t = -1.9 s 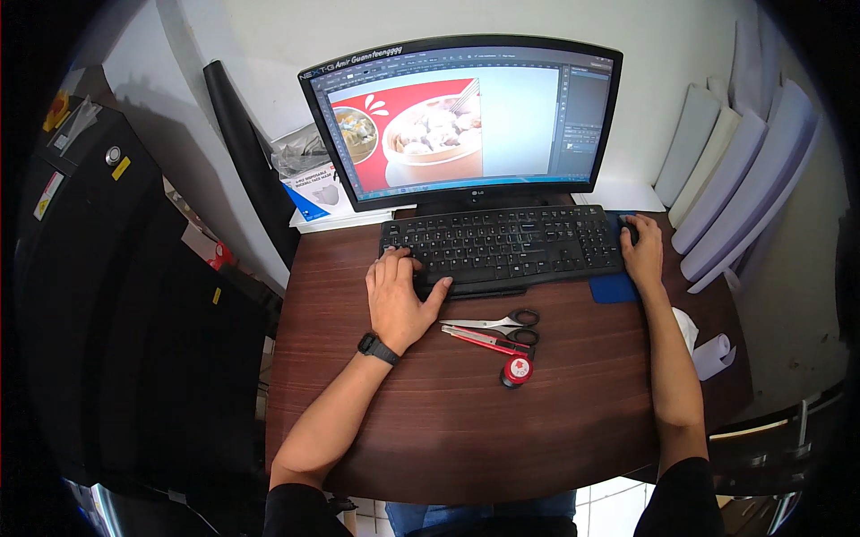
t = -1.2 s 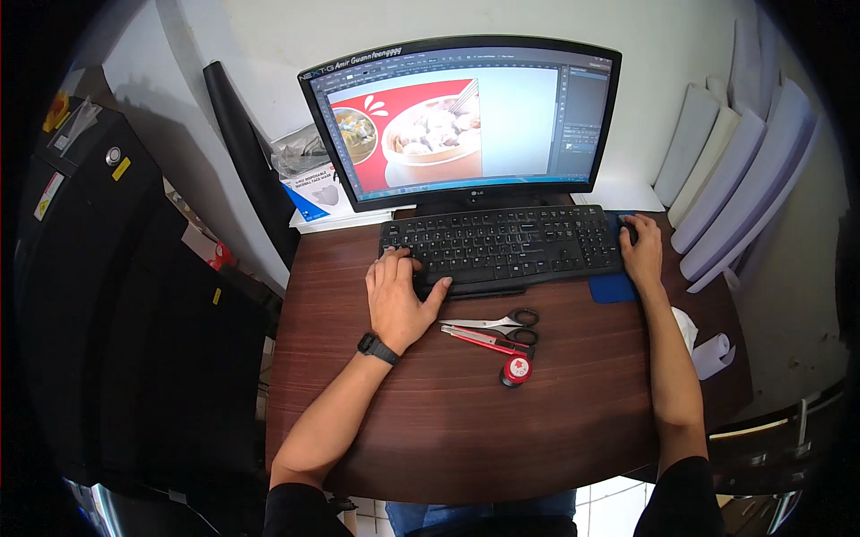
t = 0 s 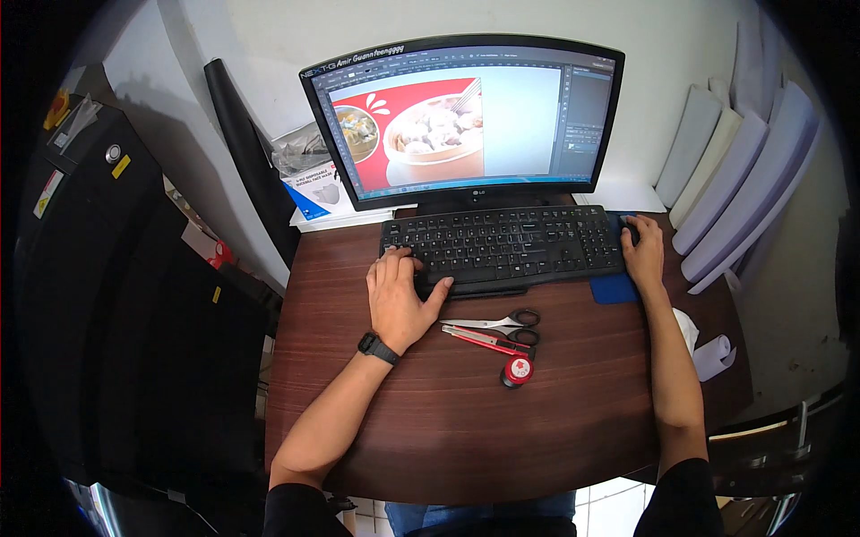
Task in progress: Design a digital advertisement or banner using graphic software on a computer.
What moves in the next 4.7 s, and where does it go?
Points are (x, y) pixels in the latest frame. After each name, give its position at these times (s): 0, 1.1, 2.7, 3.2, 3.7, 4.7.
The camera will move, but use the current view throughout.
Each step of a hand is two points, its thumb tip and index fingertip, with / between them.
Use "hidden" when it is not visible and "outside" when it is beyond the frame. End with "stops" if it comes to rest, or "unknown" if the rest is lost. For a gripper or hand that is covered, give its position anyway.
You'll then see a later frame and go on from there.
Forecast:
left hand: (443, 281)/(418, 266) (443, 280)/(418, 266) (442, 280)/(418, 266) (443, 281)/(419, 265) (449, 288)/(426, 266) (466, 310)/(452, 278)

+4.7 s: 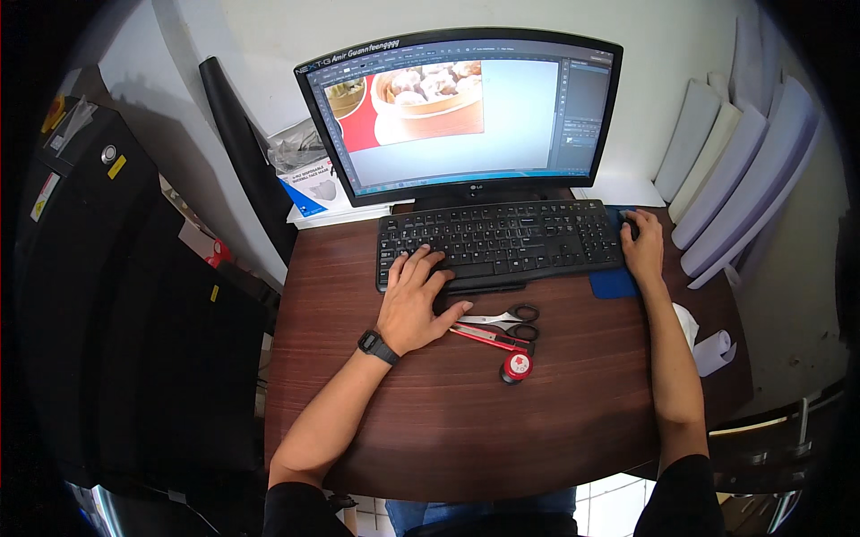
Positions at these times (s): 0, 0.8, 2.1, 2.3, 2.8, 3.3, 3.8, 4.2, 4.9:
left hand: (464, 306)/(450, 274) (462, 303)/(441, 277) (463, 304)/(442, 275) (462, 303)/(442, 275) (463, 303)/(443, 273) (463, 303)/(443, 275) (464, 303)/(443, 274) (464, 303)/(443, 274) (440, 278)/(413, 257)

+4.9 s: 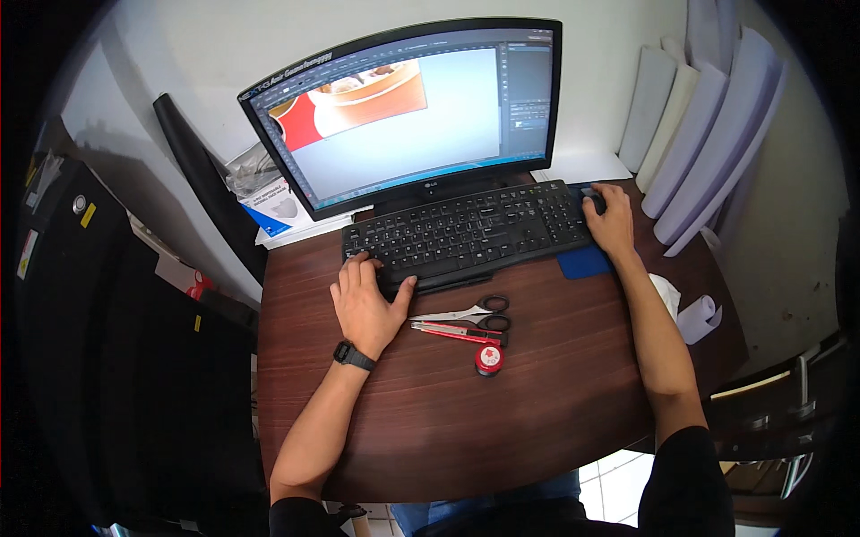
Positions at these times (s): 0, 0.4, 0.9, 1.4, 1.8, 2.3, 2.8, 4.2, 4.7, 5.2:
left hand: (408, 280)/(378, 263) (401, 278)/(369, 263) (417, 293)/(380, 256) (414, 289)/(380, 256) (429, 297)/(396, 247) (443, 300)/(416, 239) (435, 303)/(397, 232) (436, 289)/(402, 245) stops
right hand: (587, 199)/(594, 185) (585, 201)/(593, 184) (586, 219)/(589, 179) (592, 198)/(598, 174) (593, 194)/(599, 174) (587, 192)/(596, 174) (580, 204)/(583, 189) (590, 200)/(592, 187) stops

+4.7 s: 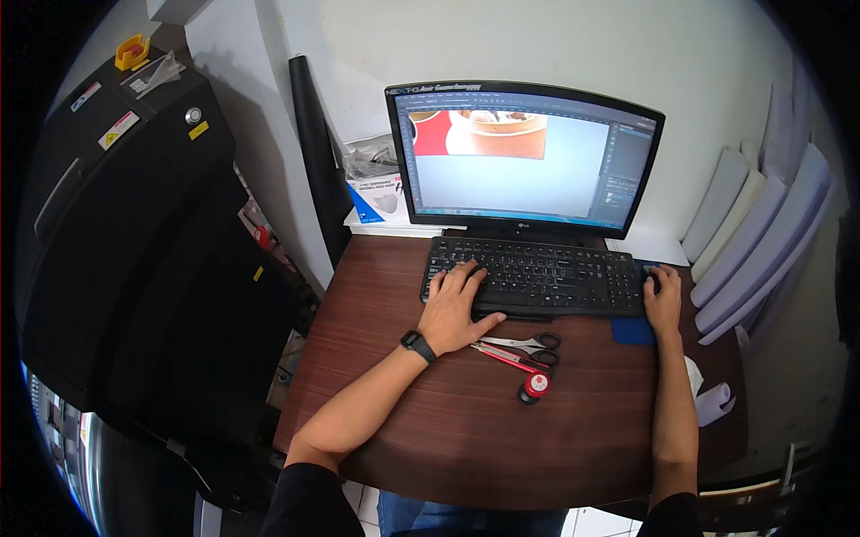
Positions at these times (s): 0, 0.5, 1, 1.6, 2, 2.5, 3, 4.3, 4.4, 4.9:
left hand: (499, 317)/(483, 269) (498, 316)/(483, 269) (497, 315)/(481, 269) (454, 294)/(448, 274) (458, 304)/(451, 289) (461, 305)/(453, 289) (462, 302)/(453, 284) stops

